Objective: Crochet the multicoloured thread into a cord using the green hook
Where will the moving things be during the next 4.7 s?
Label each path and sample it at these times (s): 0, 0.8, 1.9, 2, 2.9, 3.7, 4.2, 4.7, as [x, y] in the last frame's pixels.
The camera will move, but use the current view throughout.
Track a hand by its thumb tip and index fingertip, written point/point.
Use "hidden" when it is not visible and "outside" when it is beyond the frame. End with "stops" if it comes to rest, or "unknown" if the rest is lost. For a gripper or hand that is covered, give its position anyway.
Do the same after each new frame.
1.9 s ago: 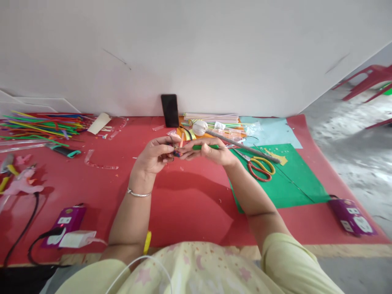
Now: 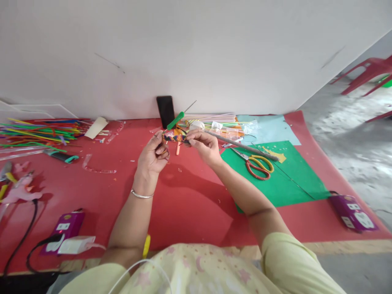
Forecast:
green-handled crochet hook: [175, 121] [179, 124] [192, 140] [192, 141] [191, 141] [194, 141] [194, 140] [197, 143]
multicoloured thread cord: [176, 139] [171, 150] [170, 148] [170, 148] [173, 143] [173, 148] [177, 154] [180, 158]
left hand: [165, 130]/[160, 136] [165, 132]/[159, 134] [168, 137]/[168, 131] [170, 141]/[168, 130] [173, 137]/[166, 128] [172, 143]/[164, 123] [174, 152]/[171, 129] [174, 156]/[177, 135]
right hand: [189, 141]/[188, 139] [182, 152]/[183, 139] [182, 133]/[177, 146] [184, 131]/[177, 144] [183, 133]/[179, 145] [182, 134]/[177, 146] [185, 137]/[186, 148] [186, 143]/[187, 155]

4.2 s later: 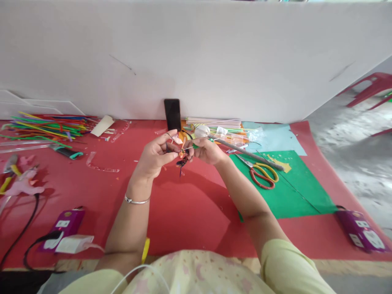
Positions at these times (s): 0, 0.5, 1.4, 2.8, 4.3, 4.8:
green-handled crochet hook: [200, 144] [203, 147] [193, 163] [195, 148] [199, 147] [201, 148]
multicoloured thread cord: [183, 157] [185, 162] [178, 146] [177, 158] stops
left hand: [179, 155]/[178, 131] [179, 159]/[183, 138] [177, 148]/[170, 127] [176, 150]/[174, 132] stops
right hand: [192, 141]/[191, 152] [193, 147]/[192, 159] [180, 154]/[177, 154] [184, 140]/[178, 152] [191, 145]/[180, 155] [191, 146]/[181, 151]

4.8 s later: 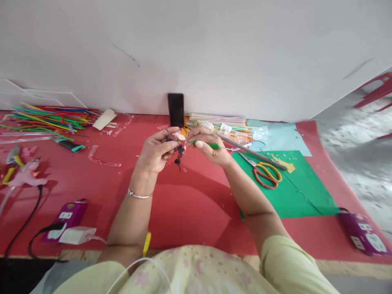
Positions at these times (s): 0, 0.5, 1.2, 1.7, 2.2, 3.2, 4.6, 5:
green-handled crochet hook: [206, 145] [211, 149] [203, 144] [201, 144] [202, 141] [209, 148] [198, 145] [198, 143]
multicoloured thread cord: [180, 154] [174, 154] [184, 146] [181, 143] [182, 154] [187, 152] [173, 157] [175, 149]
left hand: [179, 144]/[178, 131] [180, 150]/[182, 136] [185, 143]/[180, 132] [184, 143]/[178, 126] [185, 153]/[185, 139] [182, 155]/[185, 144] [179, 145]/[179, 135] [179, 141]/[173, 127]
right hand: [196, 143]/[185, 147] [196, 152]/[191, 154] [192, 135]/[183, 149] [192, 134]/[185, 144] [196, 132]/[193, 150] [193, 144]/[192, 157] [191, 132]/[185, 149] [191, 127]/[184, 142]

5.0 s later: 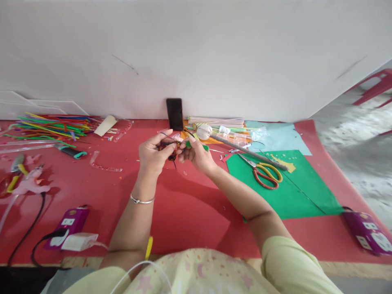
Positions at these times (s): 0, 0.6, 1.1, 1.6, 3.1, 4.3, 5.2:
multicoloured thread cord: [175, 153] [177, 152] [174, 154] [179, 160] [182, 162] [179, 160] [178, 150]
left hand: [178, 144]/[172, 131] [177, 138]/[171, 128] [179, 140]/[172, 129] [178, 146]/[176, 136] [177, 156]/[178, 142] [175, 151]/[176, 139] [180, 141]/[176, 131]
right hand: [189, 131]/[183, 146] [187, 134]/[185, 144] [193, 124]/[184, 144] [197, 126]/[183, 143] [194, 139]/[183, 154] [192, 141]/[185, 156] [201, 135]/[182, 148]

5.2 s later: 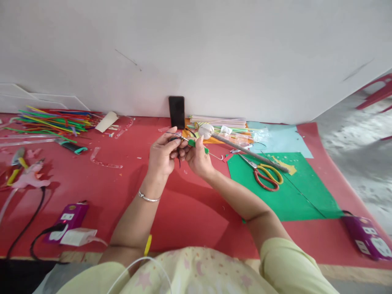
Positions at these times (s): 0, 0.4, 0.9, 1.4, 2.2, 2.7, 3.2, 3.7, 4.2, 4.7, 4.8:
green-handled crochet hook: [198, 147] [204, 145] [202, 150] [208, 151] [201, 142] [199, 145] [201, 143] [201, 144] [209, 145] [192, 160] [195, 160]
multicoloured thread cord: [179, 149] [180, 147] [178, 145] [179, 150] [180, 152] [182, 150] [187, 158] [191, 161] [196, 161] [179, 144] [178, 146]
left hand: [182, 140]/[178, 129] [178, 145]/[178, 133] [174, 146]/[176, 133] [173, 150]/[178, 137] [179, 143]/[175, 128] [181, 144]/[176, 127] [186, 149]/[188, 139] [184, 156]/[187, 142] [183, 160]/[189, 147] [176, 148]/[179, 135] [176, 150]/[181, 137]
right hand: [203, 134]/[183, 146] [199, 140]/[185, 147] [190, 151]/[182, 152] [196, 147]/[184, 153] [195, 122]/[190, 143] [194, 133]/[184, 145] [192, 128]/[193, 150] [190, 136]/[194, 152] [197, 141]/[195, 156] [178, 161]/[176, 150] [181, 164]/[177, 152]

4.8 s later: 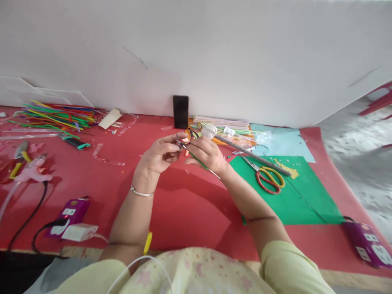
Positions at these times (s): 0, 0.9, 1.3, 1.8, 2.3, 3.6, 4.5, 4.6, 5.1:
green-handled crochet hook: [198, 160] [200, 144] [199, 145] [201, 145] [204, 146] [210, 149] [207, 145] [204, 144] [202, 143]
multicoloured thread cord: [182, 145] [181, 155] [183, 152] [181, 151] [182, 149] [185, 161] [184, 161] [185, 159] [185, 143]
left hand: [181, 149]/[186, 137] [185, 144]/[184, 130] [186, 139]/[183, 129] [187, 139]/[182, 132] [184, 145]/[182, 136] [178, 151]/[183, 142] [180, 151]/[183, 141] [181, 149]/[182, 139] [183, 141]/[180, 127]
right hand: [185, 164]/[181, 151] [198, 124]/[187, 145] [200, 125]/[189, 142] [206, 126]/[188, 144] [202, 141]/[187, 147] [199, 144]/[189, 157] [199, 136]/[191, 152] [196, 131]/[189, 146] [199, 124]/[192, 143]

